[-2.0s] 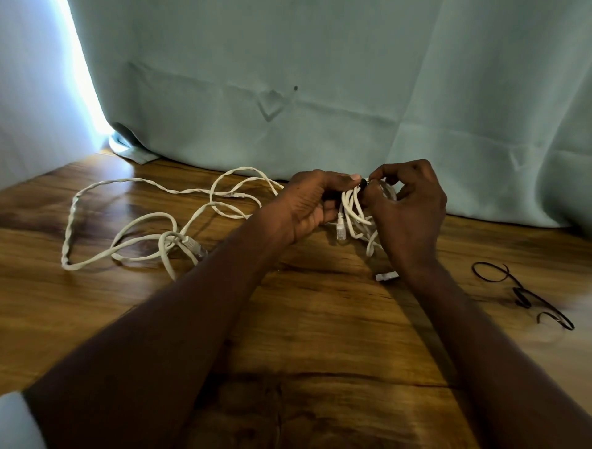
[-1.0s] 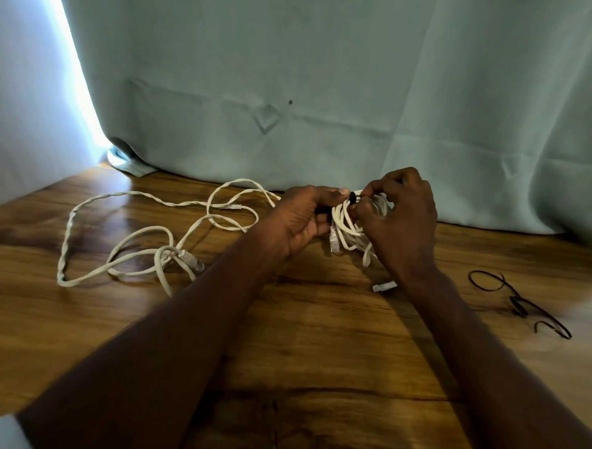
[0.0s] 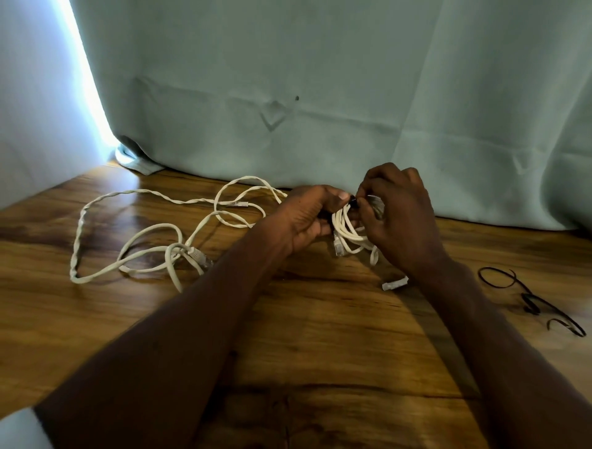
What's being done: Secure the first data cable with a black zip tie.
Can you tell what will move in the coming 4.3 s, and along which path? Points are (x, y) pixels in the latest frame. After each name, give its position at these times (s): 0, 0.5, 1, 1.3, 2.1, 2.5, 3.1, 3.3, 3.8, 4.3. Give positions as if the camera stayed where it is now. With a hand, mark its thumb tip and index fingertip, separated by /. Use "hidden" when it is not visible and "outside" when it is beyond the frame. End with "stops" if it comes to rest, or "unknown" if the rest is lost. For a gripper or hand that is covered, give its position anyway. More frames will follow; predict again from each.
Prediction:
coiled white data cable: (352, 223) (357, 219) (359, 215) (362, 224) (364, 229) (364, 218) (373, 187) (373, 195) (358, 192) (366, 185)
black zip tie: (353, 202) (359, 197) (354, 198) (357, 206) (358, 205) (358, 195) (372, 165) (372, 175) (353, 174) (363, 163)
left hand: (342, 205)/(349, 203) (348, 201)/(354, 199) (343, 203)/(353, 201) (345, 212)/(354, 208) (347, 211)/(358, 207) (348, 197)/(358, 194) (355, 196)/(352, 190) (360, 203)/(351, 195) (340, 208)/(344, 198) (355, 198)/(353, 199)
right hand: (360, 200)/(361, 196) (365, 201)/(371, 196) (365, 196)/(368, 174) (367, 204)/(362, 195) (367, 204)/(364, 200) (374, 187)/(367, 190) (390, 191)/(385, 174) (376, 203)/(384, 185) (365, 211)/(374, 184) (378, 201)/(379, 184)

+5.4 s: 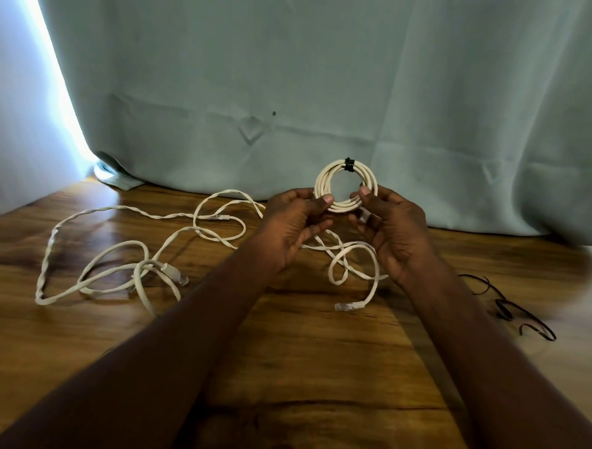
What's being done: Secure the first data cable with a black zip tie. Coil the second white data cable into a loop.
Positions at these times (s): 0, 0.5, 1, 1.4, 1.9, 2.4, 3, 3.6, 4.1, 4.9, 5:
coiled white data cable: (346, 186) (352, 185) (358, 178) (429, 210) (554, 389) (559, 388) (564, 387) stops
black zip tie: (349, 165) (352, 162) (353, 151) (435, 195) hidden hidden hidden hidden hidden (559, 372) (559, 372)
twisted white data cable: (226, 209) (226, 209) (226, 209) (226, 209) (226, 209) (226, 209) (226, 209) (269, 225) (266, 227) (312, 176) (314, 174)
left hand: (329, 201)/(324, 197) (334, 204)/(334, 202) (334, 186)/(328, 193) (411, 215)/(409, 219) (513, 350)/(506, 347) (488, 337)/(491, 338) (354, 251)/(324, 237) (271, 209)/(270, 211) (272, 205)/(269, 195) (306, 185)/(300, 217) (308, 184)/(302, 213)
right hand: (359, 194)/(358, 190) (380, 181)/(360, 181) (381, 176)/(366, 172) (445, 214)/(445, 201) (574, 409)/(587, 391) (515, 358)/(549, 325) (514, 261)/(500, 248) (287, 211)/(283, 217) (297, 213)/(290, 193) (341, 186)/(329, 190) (349, 184)/(336, 188)

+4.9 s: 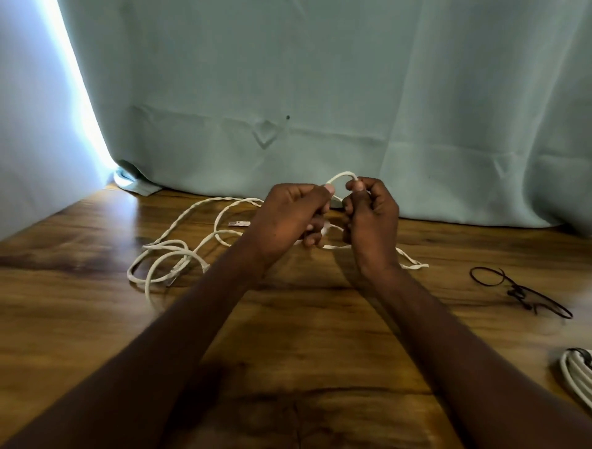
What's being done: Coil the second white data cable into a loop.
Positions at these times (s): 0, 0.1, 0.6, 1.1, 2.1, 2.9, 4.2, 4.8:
twisted white data cable: (340, 178) (342, 176) (309, 157) (314, 217) (314, 223) (267, 225) (309, 215) (248, 205)
left hand: (327, 186)/(323, 216) (329, 185)/(325, 213) (280, 140)/(296, 161) (303, 186)/(306, 224) (317, 199)/(327, 216) (264, 163)/(275, 188) (305, 180)/(311, 198) (249, 154)/(263, 175)
right hand: (358, 185)/(346, 190) (365, 183)/(353, 187) (336, 200)/(328, 206) (292, 221)/(298, 242) (337, 174)/(334, 199) (267, 259)/(289, 273) (329, 182)/(324, 200) (259, 248)/(262, 253)

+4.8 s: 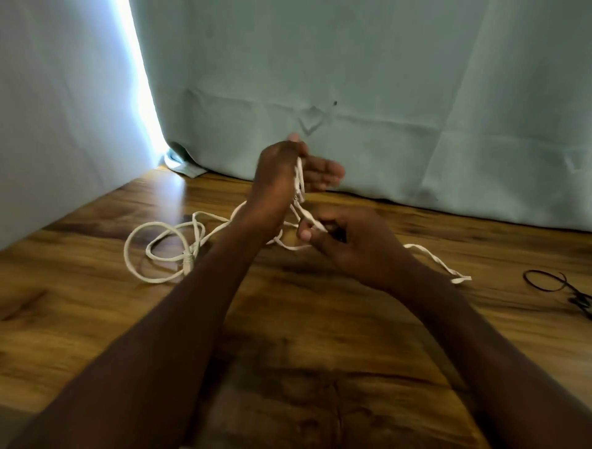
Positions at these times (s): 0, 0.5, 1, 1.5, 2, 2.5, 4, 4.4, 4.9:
twisted white data cable: (300, 187) (327, 200) (323, 199) (348, 208) (333, 189) (299, 186) (347, 188) (353, 201) (343, 196)
long loose white data cable: (168, 243) (168, 243) (168, 243) (168, 243) (184, 272) (150, 284) (151, 290) stops
left hand: (298, 138)/(311, 160) (329, 171)/(345, 194) (315, 158)/(335, 186) (352, 173)/(373, 222) (323, 163)/(326, 173) (284, 149)/(302, 160) (340, 160)/(341, 173) (347, 156)/(359, 189) (340, 159)/(332, 179)
right hand: (304, 231)/(306, 237) (380, 176)/(380, 174) (380, 182)/(376, 180) (392, 176)/(388, 166) (358, 201)/(348, 216) (315, 241)/(311, 242) (371, 169)/(345, 185) (369, 173)/(351, 190) (372, 168)/(346, 192)

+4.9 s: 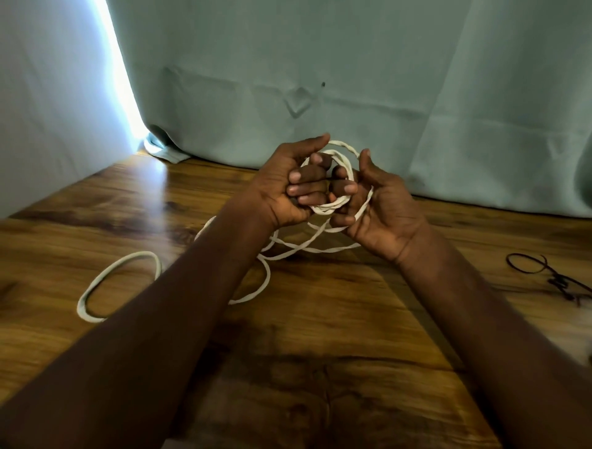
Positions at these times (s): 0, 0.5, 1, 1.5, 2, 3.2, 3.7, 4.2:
twisted white data cable: (331, 181) (344, 187) (339, 179) (303, 150) (278, 148) (303, 173) (283, 166) (322, 175)
long loose white data cable: (127, 280) (127, 280) (127, 280) (111, 294) (93, 311) stops
left hand: (329, 142)/(320, 163) (337, 150)/(354, 177) (332, 153)/(332, 161) (286, 133)/(290, 137) (254, 134)/(264, 135) (297, 137)/(296, 159) (264, 147)/(267, 156) (312, 140)/(312, 160)
right hand: (361, 151)/(335, 176) (376, 157)/(340, 175) (368, 155)/(347, 175) (336, 172)/(326, 170) (360, 183)/(350, 154) (403, 162)/(392, 155) (368, 181)/(362, 154) (377, 163)/(360, 178)

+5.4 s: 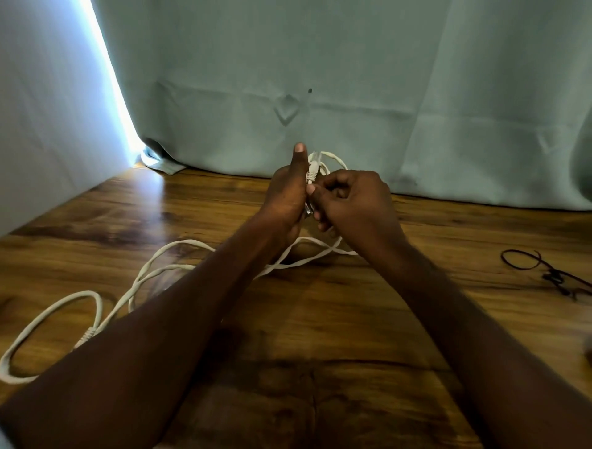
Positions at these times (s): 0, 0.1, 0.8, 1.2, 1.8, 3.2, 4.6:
twisted white data cable: (319, 171) (323, 172) (329, 199) (329, 200) (335, 200) (342, 193) (359, 202)
left hand: (301, 147)/(323, 179) (306, 146)/(328, 181) (329, 150)/(345, 193) (331, 148)/(327, 191) (331, 162)/(345, 190) (341, 160)/(337, 152) (355, 172)/(369, 191)
right hand: (312, 184)/(311, 192) (316, 186)/(315, 194) (340, 179)/(341, 180) (351, 171)/(352, 171) (360, 164)/(345, 177) (361, 159)/(347, 157) (380, 171)/(367, 175)

